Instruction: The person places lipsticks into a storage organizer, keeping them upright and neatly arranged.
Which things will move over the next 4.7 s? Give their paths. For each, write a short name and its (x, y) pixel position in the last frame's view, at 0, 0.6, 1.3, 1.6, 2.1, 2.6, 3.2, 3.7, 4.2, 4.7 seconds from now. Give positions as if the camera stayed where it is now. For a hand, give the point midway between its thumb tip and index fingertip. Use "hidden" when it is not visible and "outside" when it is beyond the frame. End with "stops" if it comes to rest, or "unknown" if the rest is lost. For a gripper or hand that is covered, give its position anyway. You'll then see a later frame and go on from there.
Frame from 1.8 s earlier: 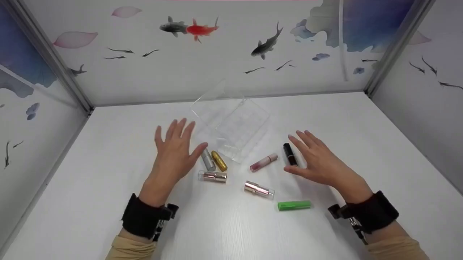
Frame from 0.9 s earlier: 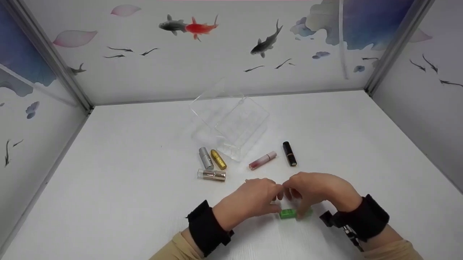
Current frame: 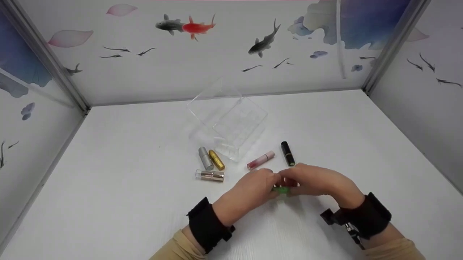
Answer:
green lip balm tube: (283, 190) (271, 162) (262, 140) (255, 133) (246, 120) (244, 121) (235, 125) (227, 127) (221, 130) hidden
left hand: (280, 189) (269, 162) (259, 142) (254, 135) (247, 123) (247, 124) (241, 125) (232, 123) (226, 128) (225, 131)
right hand: (288, 191) (274, 165) (268, 142) (260, 134) (254, 120) (249, 117) (242, 123) (235, 126) (231, 132) (230, 137)

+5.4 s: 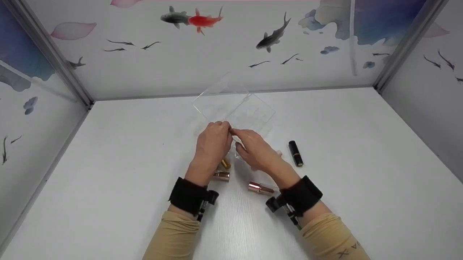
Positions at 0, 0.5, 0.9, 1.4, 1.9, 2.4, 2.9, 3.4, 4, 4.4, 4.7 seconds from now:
rose-gold lipstick with clear cap: (262, 188) (262, 188) (262, 188) (262, 188) (261, 187) (261, 185) (259, 160) (256, 142) (255, 129) (250, 122) (241, 120)
left hand: (232, 132) (234, 130) (246, 136) (249, 169) (253, 187) (253, 180) (261, 163) (258, 144) (252, 132) (250, 127) (250, 119)
right hand: (237, 137) (239, 137) (253, 145) (267, 179) (268, 193) (270, 186) (266, 167) (261, 146) (257, 130) (255, 120) (250, 117)

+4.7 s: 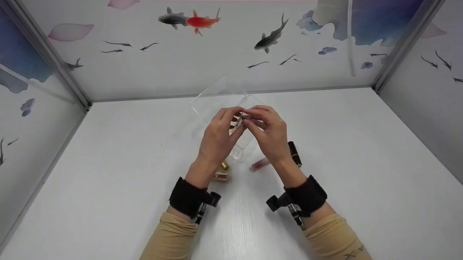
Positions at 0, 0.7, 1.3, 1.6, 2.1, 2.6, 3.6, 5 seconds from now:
rose-gold lipstick with clear cap: (239, 121) (232, 122) (232, 123) (233, 124) hidden hidden hidden (230, 130)
left hand: (248, 120) (239, 119) (237, 122) (237, 123) (236, 123) (236, 124) (235, 130) (268, 153)
right hand: (248, 118) (243, 122) (243, 126) (241, 128) (242, 128) (241, 129) (243, 133) (271, 149)

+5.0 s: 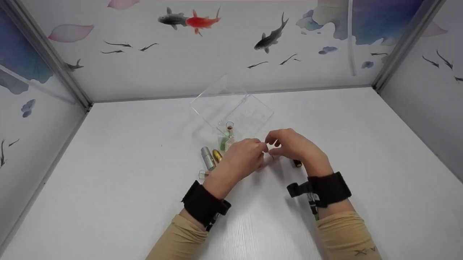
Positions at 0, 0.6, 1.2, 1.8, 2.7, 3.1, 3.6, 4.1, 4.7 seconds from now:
pink lip gloss tube: (268, 161) (268, 158) (267, 159) (266, 161) (262, 147) (258, 137) (253, 122) (247, 113) (238, 116)
left hand: (268, 153) (262, 165) (262, 165) (262, 164) (262, 145) (257, 136) (254, 122) (251, 112) (243, 115)
right hand: (271, 149) (277, 157) (272, 160) (273, 161) (267, 144) (264, 131) (257, 117) (254, 111) (246, 117)

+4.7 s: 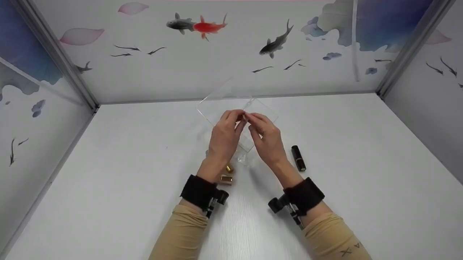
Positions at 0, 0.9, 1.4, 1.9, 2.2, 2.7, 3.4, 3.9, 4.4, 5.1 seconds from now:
pink lip gloss tube: (245, 119) (243, 123) (244, 125) hidden hidden hidden (240, 132) stops
left hand: (248, 118) (247, 122) (247, 124) (245, 127) (244, 127) (246, 128) (240, 149) (226, 173) (219, 178) (224, 177)
right hand: (251, 121) (251, 125) (251, 127) (250, 131) (250, 132) (251, 131) (243, 150) (236, 176) (235, 182) (236, 177)

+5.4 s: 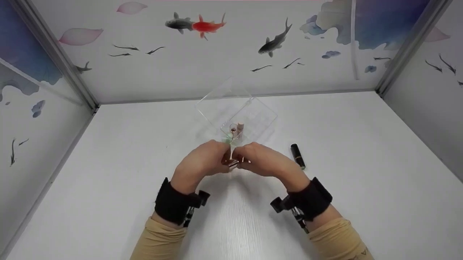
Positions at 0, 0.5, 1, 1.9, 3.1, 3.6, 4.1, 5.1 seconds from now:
gold lipstick with clear cap: (232, 164) (238, 146) (242, 125) (261, 110) (252, 112) (249, 115) (248, 117) (245, 121)
left hand: (230, 167) (241, 149) (246, 127) (259, 119) (251, 119) (249, 125) (248, 126) (247, 121)
right hand: (240, 166) (245, 144) (250, 122) (264, 112) (257, 114) (254, 121) (253, 124) (253, 127)

